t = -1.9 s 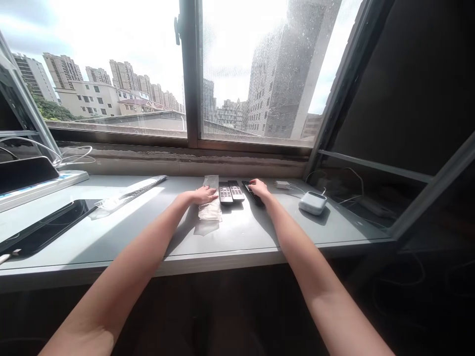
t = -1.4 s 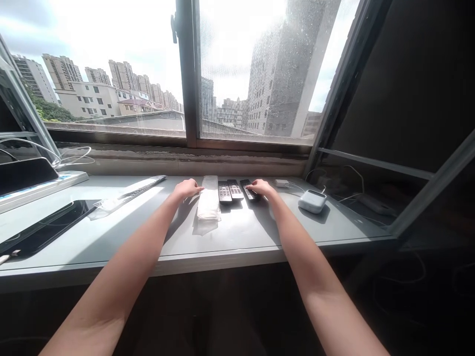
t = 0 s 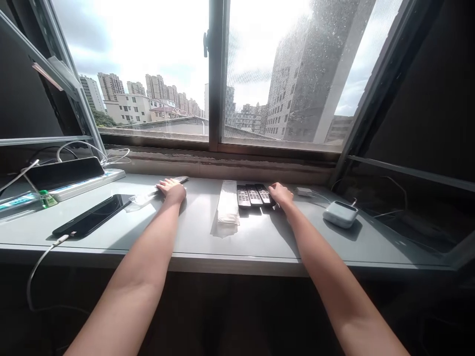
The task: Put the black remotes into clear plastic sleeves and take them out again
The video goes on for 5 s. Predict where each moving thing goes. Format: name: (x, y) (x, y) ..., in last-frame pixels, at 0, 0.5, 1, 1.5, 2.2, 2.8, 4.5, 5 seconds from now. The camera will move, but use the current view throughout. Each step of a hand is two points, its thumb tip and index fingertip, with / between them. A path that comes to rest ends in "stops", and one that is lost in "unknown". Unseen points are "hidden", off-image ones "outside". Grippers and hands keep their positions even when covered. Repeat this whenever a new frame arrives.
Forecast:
slim black remote with round button pad: (165, 189) (177, 190) (190, 182) (211, 174) (223, 176) (227, 175) (269, 171) (287, 172)
clear plastic sleeve: (154, 194) (171, 193) (189, 186) (212, 175) (223, 176) (225, 175) (201, 178) (228, 193)
left hand: (185, 188)/(176, 181) (186, 185)/(177, 181) (196, 177)/(189, 177) unknown
right hand: (270, 187)/(272, 188) (268, 190)/(269, 190) (268, 190)/(269, 189) (238, 182)/(232, 178) (238, 183)/(236, 189) (241, 179)/(239, 181) (300, 168)/(294, 166) (314, 173)/(308, 172)

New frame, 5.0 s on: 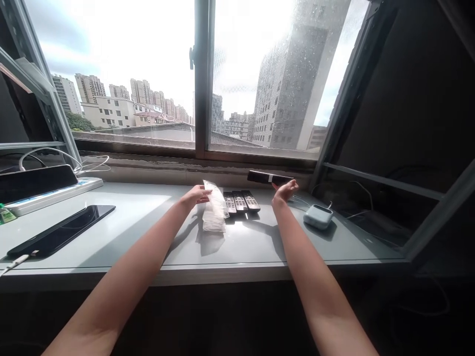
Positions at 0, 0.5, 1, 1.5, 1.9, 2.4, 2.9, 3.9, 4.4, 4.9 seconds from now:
slim black remote with round button pad: (270, 179) (268, 185) (264, 193) (261, 199) stops
right hand: (294, 180)/(289, 179) (284, 177)/(281, 175) unknown

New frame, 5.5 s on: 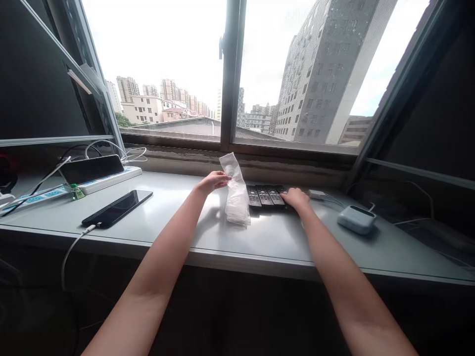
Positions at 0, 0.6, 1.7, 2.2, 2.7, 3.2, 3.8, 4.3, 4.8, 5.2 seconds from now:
slim black remote with round button pad: (285, 196) (248, 177) (247, 182) (246, 179) (248, 180) (251, 175) (242, 179) (238, 185) (241, 178) (243, 177)
clear plastic sleeve: (235, 181) (206, 167) (207, 168) (215, 166) (223, 172) (232, 166) (216, 170) (214, 171) (219, 159) (227, 158)
left hand: (232, 179)/(227, 175) (207, 169)/(205, 167) (207, 170)/(204, 169) (225, 163)/(220, 163) (242, 168)/(240, 167) (253, 170)/(253, 171) (240, 163)/(239, 160) (222, 154)/(223, 161) (238, 162)/(246, 164) (238, 160)/(245, 162)
right hand: (281, 194)/(289, 193) (253, 184)/(252, 172) (251, 190)/(249, 177) (249, 188)/(248, 175) (249, 186)/(255, 165) (250, 182)/(251, 168) (240, 190)/(246, 174) (244, 204)/(236, 177) (243, 194)/(245, 165) (242, 196)/(241, 169)

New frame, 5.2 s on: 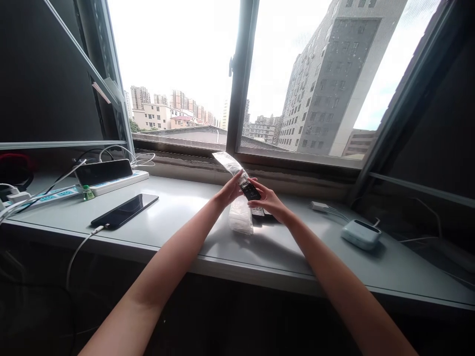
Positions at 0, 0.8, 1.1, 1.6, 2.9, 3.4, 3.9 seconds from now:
slim black remote with round button pad: (247, 186) (241, 185) (240, 187) (243, 181) (238, 189) (242, 190) (245, 189)
clear plastic sleeve: (232, 167) (228, 171) (229, 172) (235, 168) (235, 184) (242, 186) (244, 188)
left hand: (243, 169)/(250, 172) (233, 167)/(239, 166) (235, 168)/(240, 166) (243, 171)/(250, 168) (233, 170)/(238, 168) (240, 171)/(245, 170) (240, 176)/(245, 181)
right hand: (246, 205)/(246, 178) (244, 203)/(247, 181) (243, 205)/(243, 180) (251, 194)/(247, 178) (251, 203)/(240, 187) (245, 204)/(240, 185) (254, 197)/(244, 185)

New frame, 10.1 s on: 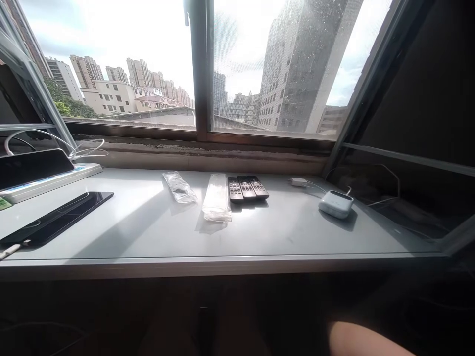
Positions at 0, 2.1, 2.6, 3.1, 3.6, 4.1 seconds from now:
black remote with light buttons: (235, 189) (235, 189) (235, 189) (231, 191) (229, 177) (223, 152)

